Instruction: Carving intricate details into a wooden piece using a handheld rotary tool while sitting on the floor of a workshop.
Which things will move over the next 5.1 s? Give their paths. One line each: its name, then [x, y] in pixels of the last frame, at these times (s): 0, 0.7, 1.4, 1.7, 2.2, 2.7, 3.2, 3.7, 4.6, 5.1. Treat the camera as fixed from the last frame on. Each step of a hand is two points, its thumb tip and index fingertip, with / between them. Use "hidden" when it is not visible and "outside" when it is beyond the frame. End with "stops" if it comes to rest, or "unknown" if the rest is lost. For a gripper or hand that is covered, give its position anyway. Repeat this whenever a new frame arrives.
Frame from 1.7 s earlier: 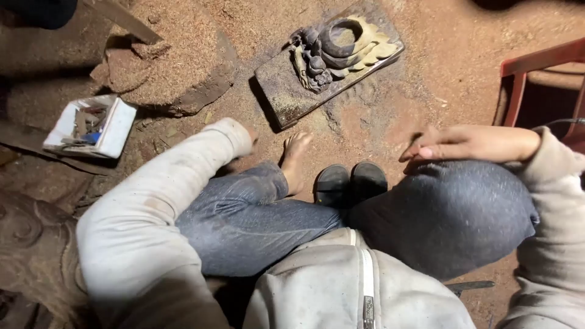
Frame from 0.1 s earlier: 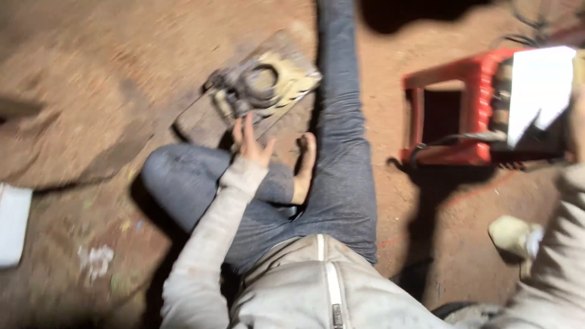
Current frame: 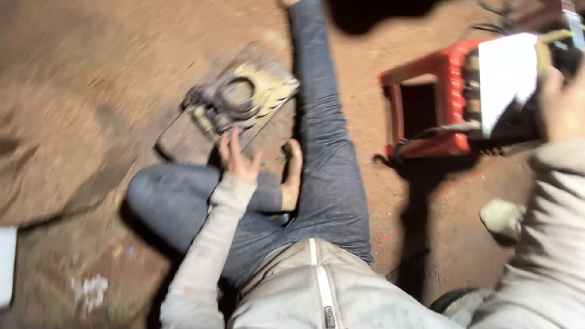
black rotary tool handpiece: [565, 60] outside [351, 224] [358, 206] [340, 181] [341, 196] [337, 197] [330, 195] [327, 190] [325, 187]
short metal carving bit: hidden hidden [366, 192] [372, 174] [352, 166] hidden hidden hidden hidden hidden
thin pointed metal carving bit: hidden hidden [557, 130] [557, 130] [557, 130] [557, 130] [550, 121] [544, 115] [349, 156] [342, 155]
left hand: [260, 154]/[237, 131] [266, 177]/[256, 152] [332, 257]/[334, 259] [349, 238]/[337, 242] [334, 194]/[327, 196] [340, 211]/[331, 212] [333, 214]/[326, 215] [329, 211]/[322, 214] [330, 205]/[317, 210] [327, 201]/[316, 206]
right hand: [555, 72]/[554, 70] outside [358, 236]/[360, 233] [348, 200]/[362, 215] [335, 166]/[340, 185] [413, 149]/[404, 153] [549, 75]/[558, 78] [542, 121]/[549, 116] [352, 152]/[357, 142] [344, 152]/[348, 143]

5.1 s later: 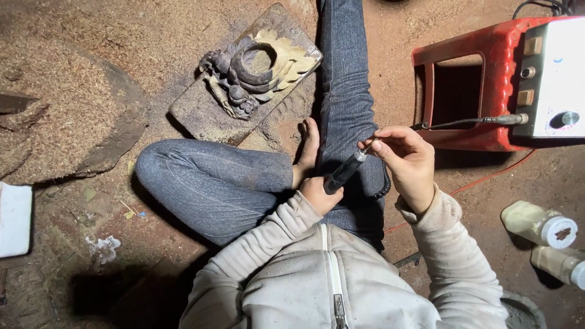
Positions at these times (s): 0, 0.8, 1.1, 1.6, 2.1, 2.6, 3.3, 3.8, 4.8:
carved wooden piece: [259, 69] [259, 69] [259, 69] [259, 69] [259, 69] [259, 69] [259, 69] [259, 69] [294, 104]
black rotary tool handpiece: [343, 174] [345, 172] [344, 172] [343, 172] [334, 175] [328, 175] [319, 180] [301, 186] [272, 189]
thin pointed metal carving bit: [369, 145] [367, 144] [365, 144] [364, 142] [351, 143] [342, 144] [331, 151] [308, 152] [269, 155]
left hand: [343, 189]/[331, 193] [343, 188]/[331, 194] [343, 189]/[331, 192] [340, 189]/[329, 193] [337, 200]/[329, 204] [330, 198]/[322, 194] [330, 213]/[315, 222] [308, 233]/[295, 235] [290, 221]/[279, 228]
right hand: [370, 141]/[376, 131] [371, 140]/[373, 133] [367, 144]/[369, 139] [372, 136]/[373, 124] [348, 145]/[324, 143] [349, 137]/[333, 138] [308, 181]/[317, 194] [307, 213]/[281, 204] [306, 120]/[306, 129]

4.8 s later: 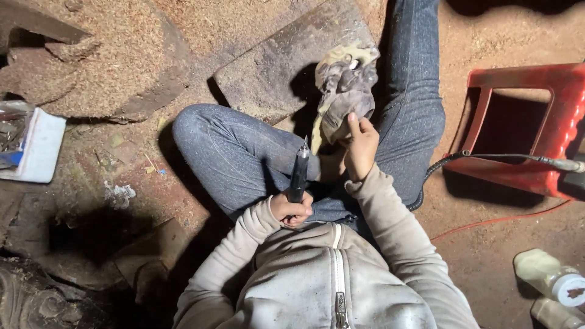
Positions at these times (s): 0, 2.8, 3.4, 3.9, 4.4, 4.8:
black rotary tool handpiece: [299, 175] [315, 153] [322, 129] [328, 130] stops
thin pointed metal carving bit: [306, 141] [336, 121] [348, 105] [354, 112] stops
left hand: [310, 212]/[297, 215] [319, 172]/[314, 175] [319, 141]/[315, 127] [328, 140]/[337, 121] stops
right hand: [351, 113]/[349, 123] [490, 168]/[493, 163] [327, 125]/[319, 136] [335, 127]/[325, 137] [337, 125]/[325, 132] [340, 121]/[328, 128]

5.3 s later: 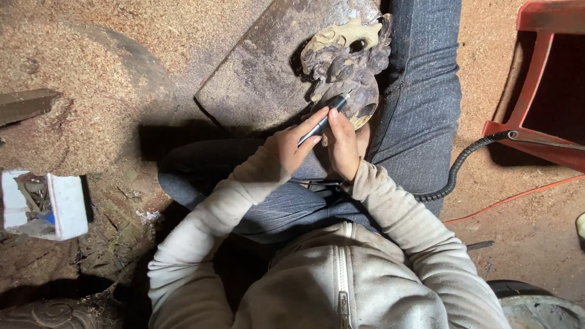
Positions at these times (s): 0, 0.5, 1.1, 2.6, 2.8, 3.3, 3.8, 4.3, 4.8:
black rotary tool handpiece: [321, 122] [319, 123] [324, 115] [316, 138] [318, 135] [313, 134] [308, 127] [304, 125] [307, 120]
thin pointed metal carving bit: [351, 91] [344, 88] [357, 87] [335, 99] [338, 99] [329, 96] [326, 91] [325, 90] [334, 88]
left hand: [325, 136]/[331, 105] [322, 134]/[324, 106] [329, 127]/[339, 96] [318, 156]/[317, 129] [319, 154]/[318, 128] [315, 151]/[313, 126] [307, 145]/[307, 118] [305, 141]/[304, 113] [307, 139]/[309, 111]
right hand: [335, 111]/[322, 119] [329, 109]/[318, 119] [340, 101]/[326, 113] [319, 126]/[318, 142] [321, 126]/[320, 142] [316, 124]/[315, 139] [312, 117]/[310, 130] [311, 112]/[307, 126] [316, 110]/[309, 121]

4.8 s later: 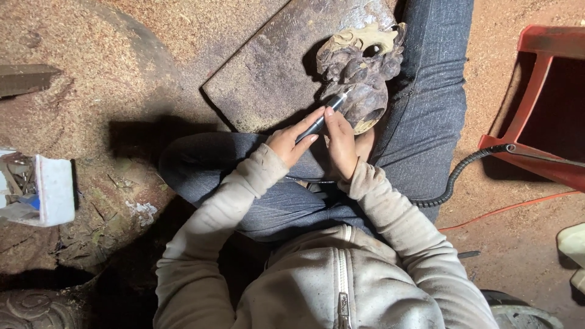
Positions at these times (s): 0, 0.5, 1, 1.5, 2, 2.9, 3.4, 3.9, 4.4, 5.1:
black rotary tool handpiece: [319, 121] [324, 118] [329, 113] [331, 109] [334, 104] [331, 105] [333, 109] [336, 121] [344, 139] [346, 150]
thin pointed metal carving bit: [349, 90] [356, 90] [365, 93] hidden hidden hidden hidden [372, 100] [367, 102] [359, 112]
left hand: [317, 139]/[323, 111] [322, 137]/[329, 109] [331, 127]/[345, 100] [324, 124]/[346, 100] [329, 121]/[346, 97] [329, 123]/[342, 93] [335, 125]/[351, 98] [333, 131]/[351, 105] [345, 156]/[349, 126] [345, 172]/[341, 145]
right hand: [329, 111]/[320, 122] [334, 111]/[323, 117] [342, 106]/[328, 110] [347, 104]/[328, 101] [349, 96]/[331, 91] [343, 93]/[323, 97] [348, 101]/[330, 100] [353, 113]/[330, 119] [349, 126]/[339, 140] [348, 136]/[347, 154]

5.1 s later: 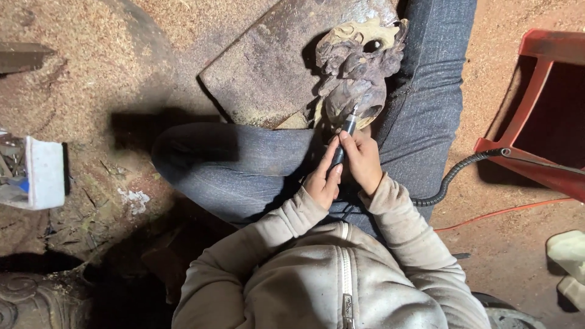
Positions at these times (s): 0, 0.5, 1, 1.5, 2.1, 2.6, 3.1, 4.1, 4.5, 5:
black rotary tool handpiece: [341, 146] [344, 148] [355, 166] [354, 163] [326, 140] [324, 146] [328, 127] [334, 122] [331, 110] [332, 109]
thin pointed metal carving bit: [356, 108] [357, 109] [345, 120] [343, 117] [354, 105] [345, 112] [361, 99] hidden hidden hidden
left hand: [339, 168]/[336, 141] [342, 167]/[338, 142] [366, 181]/[354, 167] [364, 177]/[360, 166] [325, 156]/[323, 128] [322, 164]/[321, 138] [322, 145]/[327, 118] [327, 140]/[335, 111] [321, 130]/[333, 99] [327, 127]/[331, 107]
right hand: [344, 132]/[342, 151] [343, 134]/[342, 149] [338, 143]/[349, 150] [335, 139]/[356, 152] [335, 126]/[336, 143] [328, 128]/[328, 145] [340, 111]/[330, 125] [352, 103]/[334, 116] [346, 94]/[326, 108] [351, 92]/[328, 105]

